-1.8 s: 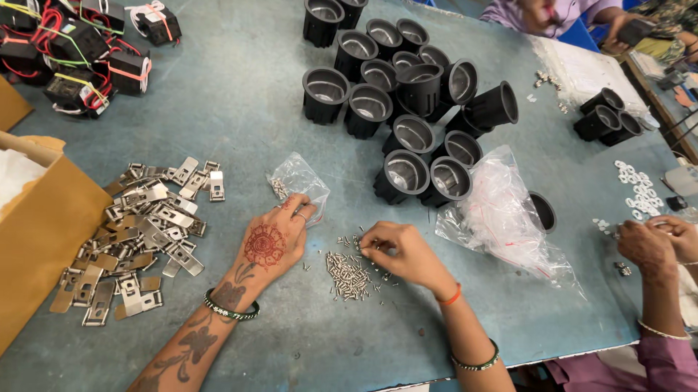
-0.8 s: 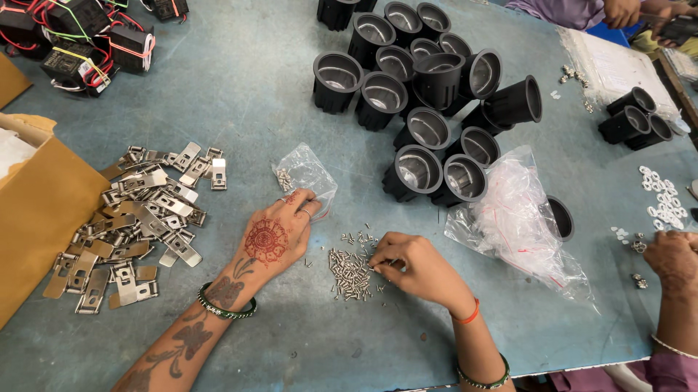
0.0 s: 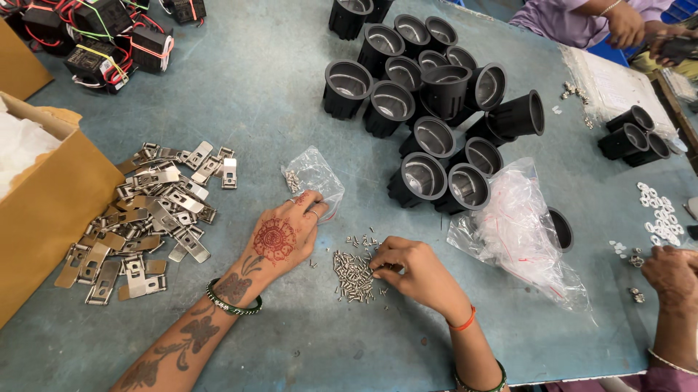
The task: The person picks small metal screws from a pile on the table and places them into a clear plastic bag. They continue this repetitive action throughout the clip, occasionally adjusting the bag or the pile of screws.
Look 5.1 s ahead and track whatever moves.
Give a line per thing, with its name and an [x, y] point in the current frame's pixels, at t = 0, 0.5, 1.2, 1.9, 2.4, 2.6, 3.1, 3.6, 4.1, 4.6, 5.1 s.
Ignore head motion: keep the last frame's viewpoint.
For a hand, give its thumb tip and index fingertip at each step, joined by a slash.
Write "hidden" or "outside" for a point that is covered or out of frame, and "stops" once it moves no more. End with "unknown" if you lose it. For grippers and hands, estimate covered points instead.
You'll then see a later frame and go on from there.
small clear plastic bag of screws: [312, 181] [312, 180] [327, 214] [326, 210] [327, 214] [326, 214] [299, 197] [292, 182] [304, 189] stops
left hand: [313, 222]/[323, 209] [313, 223]/[325, 209] [334, 265]/[336, 249] [338, 259]/[346, 237] [339, 266]/[347, 241] [338, 263]/[347, 239] [290, 227]/[308, 206] [272, 216]/[294, 192] [299, 231]/[315, 214] stops
right hand: [375, 275]/[371, 267] [373, 276]/[367, 267] [345, 267]/[342, 257] [345, 257]/[343, 248] [347, 260]/[344, 255] [345, 260]/[345, 253] [355, 267]/[350, 259] [355, 278]/[354, 271] [364, 291]/[361, 285] [362, 285]/[357, 277] [366, 282]/[364, 275]

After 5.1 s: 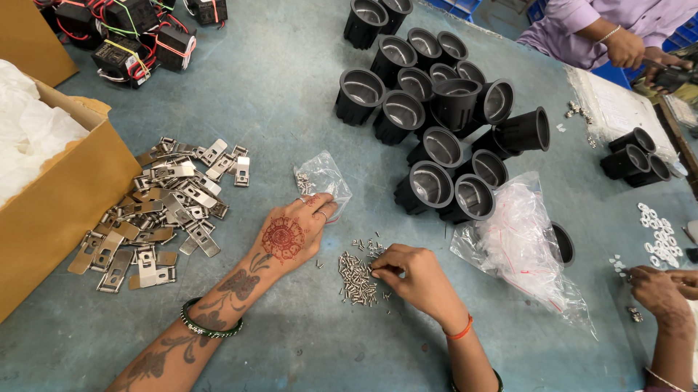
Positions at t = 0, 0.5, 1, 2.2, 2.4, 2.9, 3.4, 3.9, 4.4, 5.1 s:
small clear plastic bag of screws: [323, 181] [320, 178] [318, 178] [318, 181] [324, 180] [313, 197] [252, 216] [274, 183] [313, 192] [314, 193]
left hand: [317, 222]/[332, 206] [314, 220]/[330, 203] [313, 221]/[328, 203] [313, 224]/[330, 207] [319, 223]/[335, 206] [323, 245]/[328, 226] [259, 270]/[273, 240] [262, 198]/[277, 178] [316, 238]/[328, 223] [316, 240]/[328, 224]
right hand: [375, 273]/[373, 266] [401, 247]/[394, 243] [369, 271]/[365, 263] [372, 278]/[372, 272] [378, 277]/[376, 270] [346, 267]/[345, 259] [265, 273]/[263, 262] [334, 278]/[329, 266] [345, 277]/[337, 267] [347, 280]/[343, 274]

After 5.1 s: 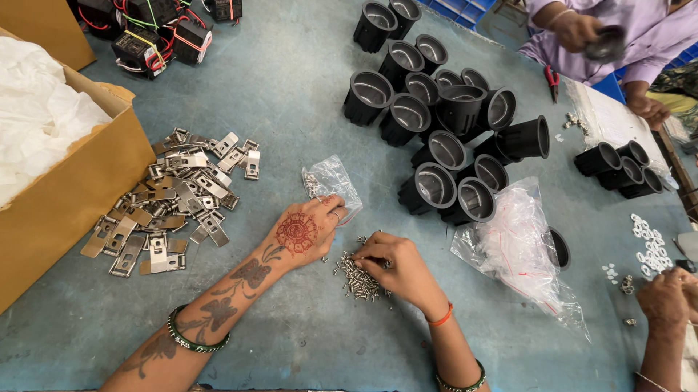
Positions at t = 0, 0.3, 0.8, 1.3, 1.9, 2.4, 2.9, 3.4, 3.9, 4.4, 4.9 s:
right hand: [360, 263]/[356, 257] [363, 260]/[359, 252] [365, 255]/[365, 250] [378, 250]/[370, 244] [363, 272]/[363, 266] [365, 264]/[367, 257] [382, 254]/[381, 248] [363, 252]/[364, 245] [371, 252]/[370, 245] [377, 262]/[377, 257] [372, 253]/[375, 246]

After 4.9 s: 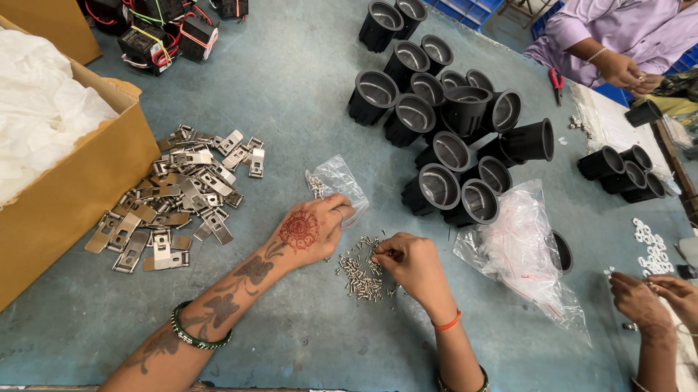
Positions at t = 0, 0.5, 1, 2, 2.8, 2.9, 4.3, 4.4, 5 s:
small clear plastic bag of screws: [337, 185] [351, 205] [347, 207] [332, 182] [331, 183] stops
left hand: [337, 227]/[350, 214] [352, 246]/[368, 232] [350, 246]/[365, 229] [328, 223]/[341, 211] [327, 227]/[341, 212] stops
right hand: [375, 257]/[378, 250] [373, 248]/[372, 239] [364, 246]/[365, 235] [352, 265]/[347, 257] [364, 264]/[358, 257] [363, 265]/[356, 258] [375, 256]/[362, 256] [370, 263]/[362, 258] [359, 273]/[359, 267]

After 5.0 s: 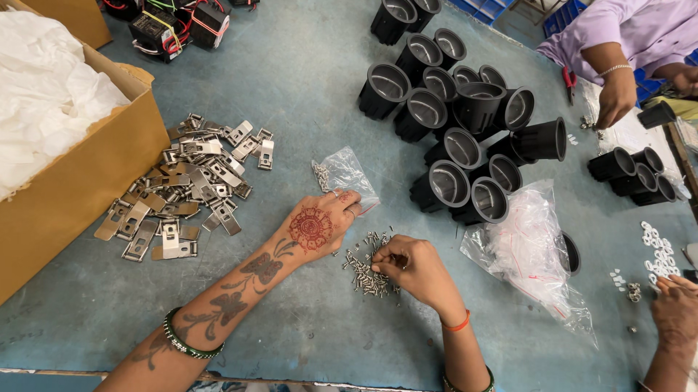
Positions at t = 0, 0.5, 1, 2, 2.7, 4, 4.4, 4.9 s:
small clear plastic bag of screws: [346, 177] [343, 176] [342, 175] [351, 176] [361, 195] [353, 179] [350, 182] [343, 188]
left hand: [340, 222]/[355, 208] [338, 222]/[352, 207] [336, 221]/[352, 206] [345, 222]/[362, 208] [366, 234]/[378, 220] [347, 214]/[366, 191] [339, 221]/[362, 196] [336, 224]/[358, 203]
right hand: [376, 267]/[377, 261] [393, 259]/[387, 254] [382, 274]/[380, 268] [391, 256]/[388, 247] [383, 234]/[382, 223] [367, 256]/[361, 249] [358, 263]/[354, 254] [358, 268]/[358, 263]

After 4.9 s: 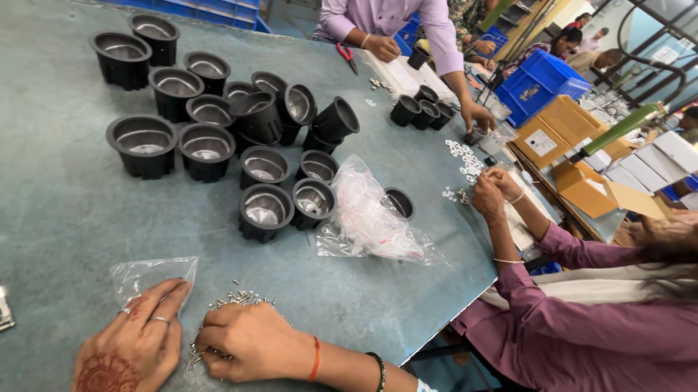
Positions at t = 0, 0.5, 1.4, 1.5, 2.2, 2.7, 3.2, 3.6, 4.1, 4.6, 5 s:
right hand: [210, 357]/[209, 351] [223, 339]/[211, 330] [216, 347]/[210, 338] [214, 342]/[207, 336] [215, 347]/[216, 336] [209, 342]/[205, 336] [198, 366]/[194, 355] [223, 337]/[215, 335] [228, 346]/[223, 344] [223, 351]/[218, 345] [212, 359]/[204, 349]

